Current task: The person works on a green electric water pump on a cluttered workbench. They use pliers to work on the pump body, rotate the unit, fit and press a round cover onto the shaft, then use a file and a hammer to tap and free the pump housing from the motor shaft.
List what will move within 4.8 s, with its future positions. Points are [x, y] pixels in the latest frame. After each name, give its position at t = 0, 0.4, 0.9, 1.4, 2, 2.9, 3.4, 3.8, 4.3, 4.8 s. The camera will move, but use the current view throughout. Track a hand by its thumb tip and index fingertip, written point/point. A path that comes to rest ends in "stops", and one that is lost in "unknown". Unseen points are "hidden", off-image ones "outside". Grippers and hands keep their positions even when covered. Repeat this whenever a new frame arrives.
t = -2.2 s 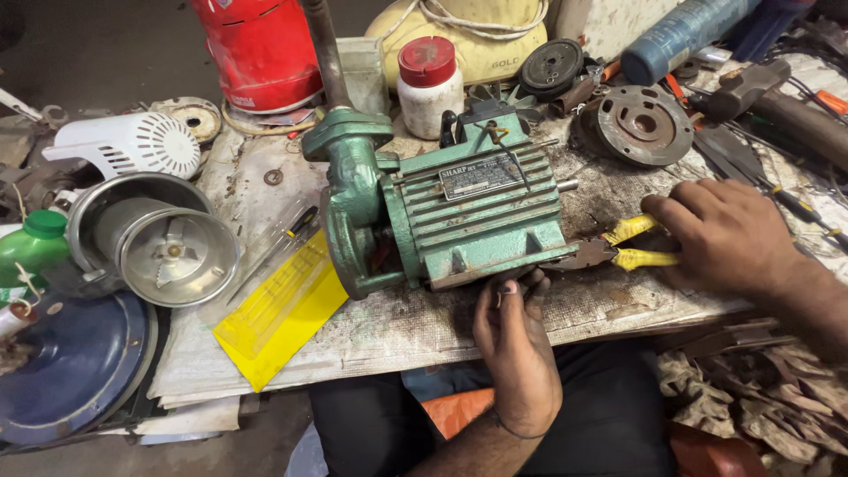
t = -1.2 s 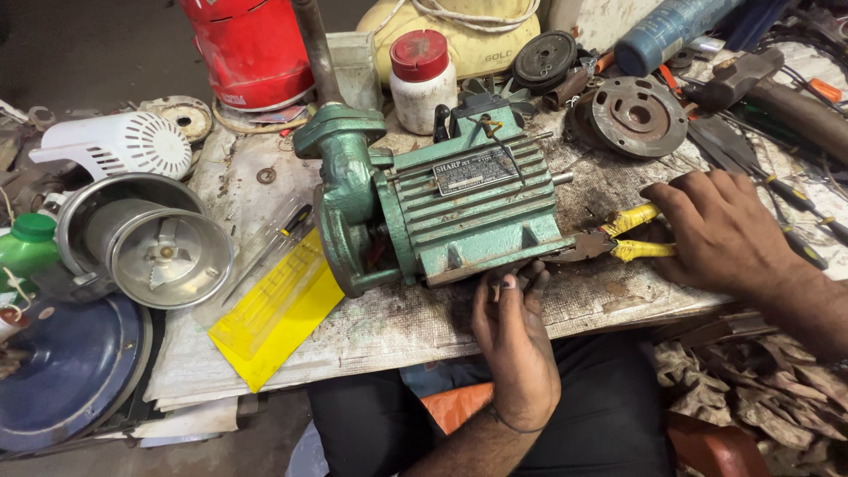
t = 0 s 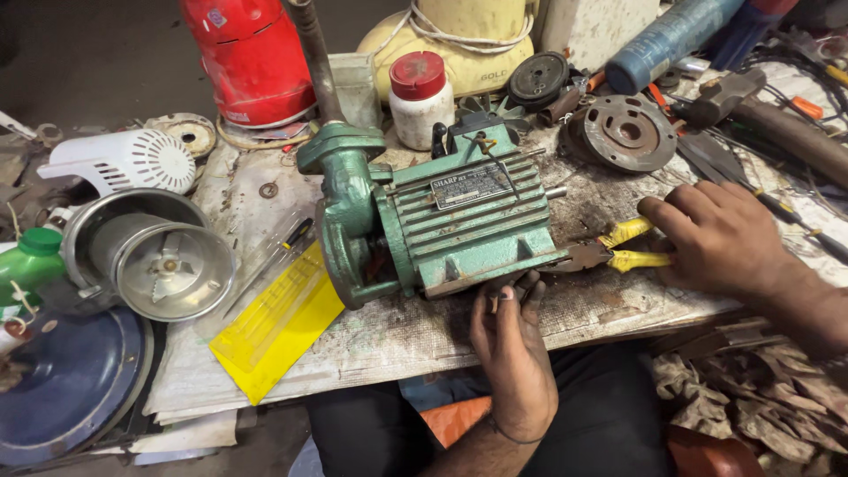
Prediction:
pliers with red and yellow handles: [611, 250] [610, 249] [605, 251] [608, 250] [640, 241] [642, 212] stops
left hand: [506, 295]/[506, 274] [506, 293]/[508, 272] [508, 294]/[512, 272] [509, 293]/[513, 274] [547, 339]/[523, 310] [510, 261]/[506, 263] [491, 271]/[499, 259] [469, 285]/[452, 258] [453, 310]/[448, 266] [467, 286]/[418, 248]
right hand: [658, 260]/[644, 205] [658, 252]/[652, 202] [641, 271]/[634, 213] [655, 280]/[625, 222] [701, 267]/[677, 239] [553, 258]/[548, 235] [549, 262]/[545, 235] [546, 269]/[541, 238] [656, 243]/[674, 192] [671, 234]/[690, 208]

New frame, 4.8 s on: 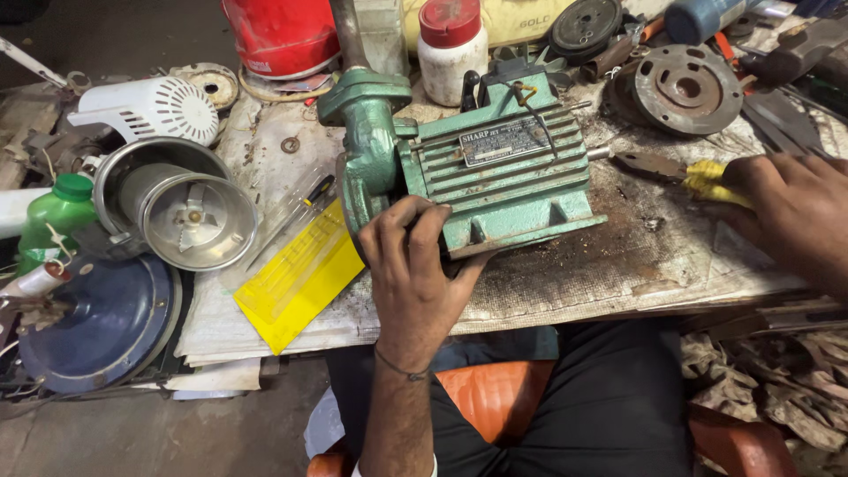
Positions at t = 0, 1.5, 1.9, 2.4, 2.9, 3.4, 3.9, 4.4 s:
hammer with wooden handle: [804, 53] [548, 367] [545, 291] [529, 336] [496, 304] [548, 349] [590, 306] [667, 254]
left hand: [490, 251]/[442, 208] [471, 241]/[436, 172] [462, 236]/[434, 168] [482, 284]/[443, 165] [472, 217]/[442, 132] [468, 220]/[441, 138] [463, 223]/[438, 141] [559, 278]/[493, 140]
right hand: [719, 207]/[746, 178] [649, 315]/[610, 292] [655, 307]/[622, 263] [632, 313]/[596, 280] [597, 300]/[566, 271] [642, 289]/[611, 265] [685, 275]/[652, 245] [744, 261]/[754, 224]

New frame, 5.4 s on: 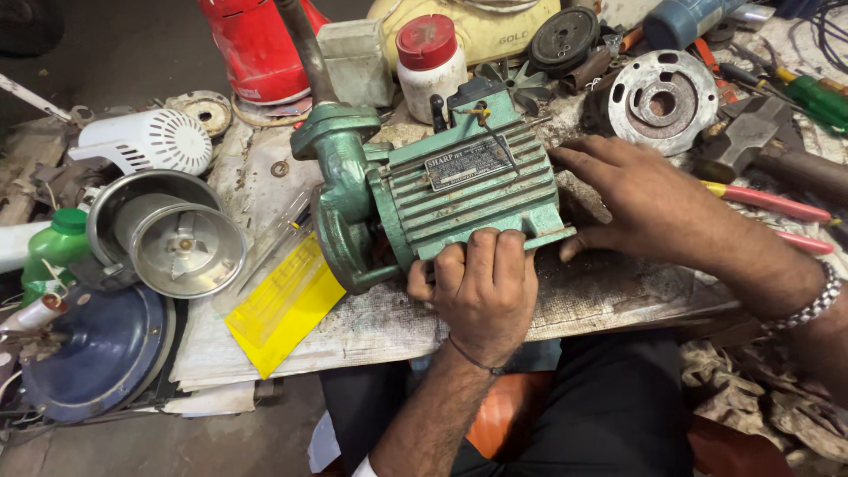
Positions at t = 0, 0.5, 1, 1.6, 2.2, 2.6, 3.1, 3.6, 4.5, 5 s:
pliers with red and yellow handles: [709, 196] [709, 196] [709, 196] [675, 194] [704, 217] [656, 228] [673, 209] [664, 192] [648, 200] [648, 200]
left hand: [514, 236]/[511, 247] [516, 236]/[517, 238] [435, 289]/[405, 282] [552, 291]/[529, 257] [527, 270]/[545, 267] [550, 278]/[546, 254] [446, 323]/[377, 316] [444, 292]/[377, 206] [398, 279]/[361, 202] [423, 269]/[371, 198]
right hand: [571, 245]/[549, 143] [573, 235]/[557, 151] [582, 241]/[616, 174] [716, 237]/[714, 188] [737, 247]/[731, 218] [739, 253]/[679, 225] [723, 247]/[704, 209] [705, 235]/[688, 191] [541, 270]/[551, 247] [548, 266]/[552, 251]

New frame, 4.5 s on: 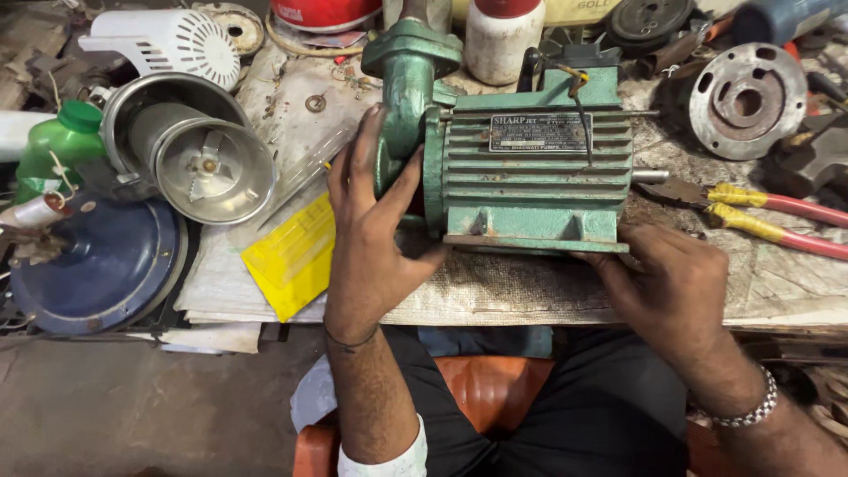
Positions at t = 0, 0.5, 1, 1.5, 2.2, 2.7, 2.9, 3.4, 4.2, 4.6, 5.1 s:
green electric water pump: [501, 162] [511, 161] [514, 159] [516, 162] [518, 161] [520, 161] [516, 160] [507, 163] stops
pliers with red and yellow handles: [714, 203] [714, 203] [714, 203] [714, 203] [714, 203] [714, 203] [704, 203] [718, 258] [676, 271] [697, 259] [663, 274]
left hand: [446, 240]/[431, 147] [477, 233]/[442, 145] [470, 237]/[432, 164] [469, 271]/[461, 247] [511, 277]/[496, 280] [522, 250]/[494, 162] [538, 251]/[530, 163] [548, 263]/[532, 236] [558, 257]/[533, 235] stops
right hand: [592, 255]/[610, 233] [599, 253]/[607, 237] [595, 248]/[609, 243] [591, 255]/[608, 239] [594, 250]/[606, 242] [708, 229]/[738, 196] [719, 238]/[738, 202] [754, 301]/[754, 263] [754, 336]/[709, 266] [773, 313]/[734, 265] [735, 330]/[698, 268]

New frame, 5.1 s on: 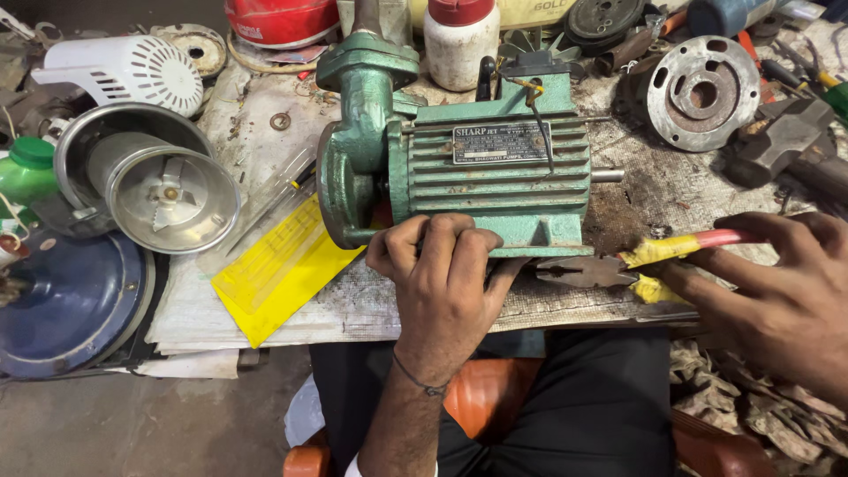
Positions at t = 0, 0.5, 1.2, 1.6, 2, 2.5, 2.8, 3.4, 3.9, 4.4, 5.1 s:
pliers with red and yellow handles: [633, 270] [649, 256] [649, 254] [643, 257] [647, 262] [648, 263] [648, 268] [651, 268] [649, 252] [649, 261] [649, 260]
right hand: [708, 320]/[667, 262] [715, 288]/[678, 253] [684, 267]/[720, 215] [697, 309]/[685, 242] [700, 306]/[713, 230] [705, 275]/[728, 226] [739, 330]/[714, 265] [709, 295]/[729, 234] [702, 284]/[675, 248] [713, 305]/[731, 230] [704, 285]/[722, 221]

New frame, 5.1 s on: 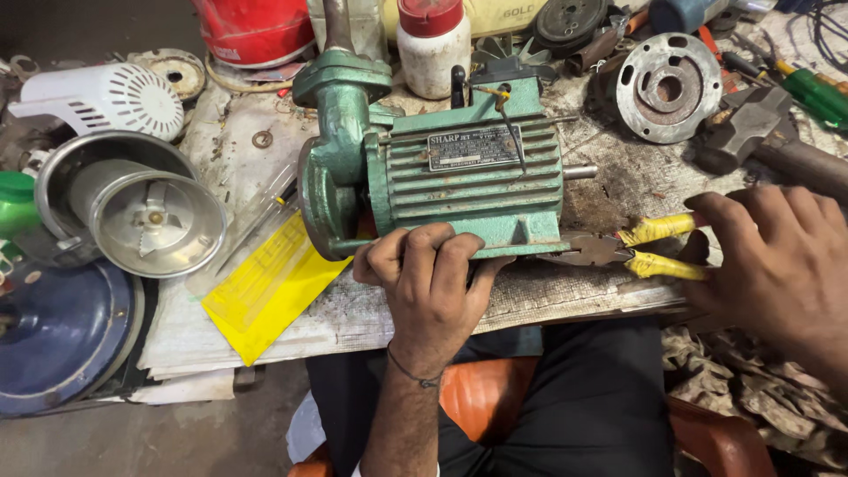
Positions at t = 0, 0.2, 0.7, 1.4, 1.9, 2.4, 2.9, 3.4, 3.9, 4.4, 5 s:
pliers with red and yellow handles: [629, 250] [627, 251] [628, 243] [631, 255] [629, 242] [626, 245] [626, 248] [622, 249] [671, 240] [688, 183] [719, 183]
left hand: [503, 259]/[476, 250] [503, 258]/[476, 247] [490, 258]/[474, 249] [496, 260]/[476, 247] [495, 255]/[474, 250] [499, 255]/[477, 250] [500, 255]/[478, 250] [508, 258]/[477, 243] [523, 253]/[470, 248] [520, 252]/[466, 247] [527, 251]/[467, 249]
right hand: [684, 271]/[696, 208] [668, 255]/[708, 218] [709, 279]/[675, 221] [679, 255]/[713, 220] [695, 229]/[714, 200] [694, 222]/[715, 212] [708, 275]/[692, 217] [704, 288]/[662, 244] [718, 259]/[700, 233] [716, 238]/[730, 200] [585, 186]/[585, 165]

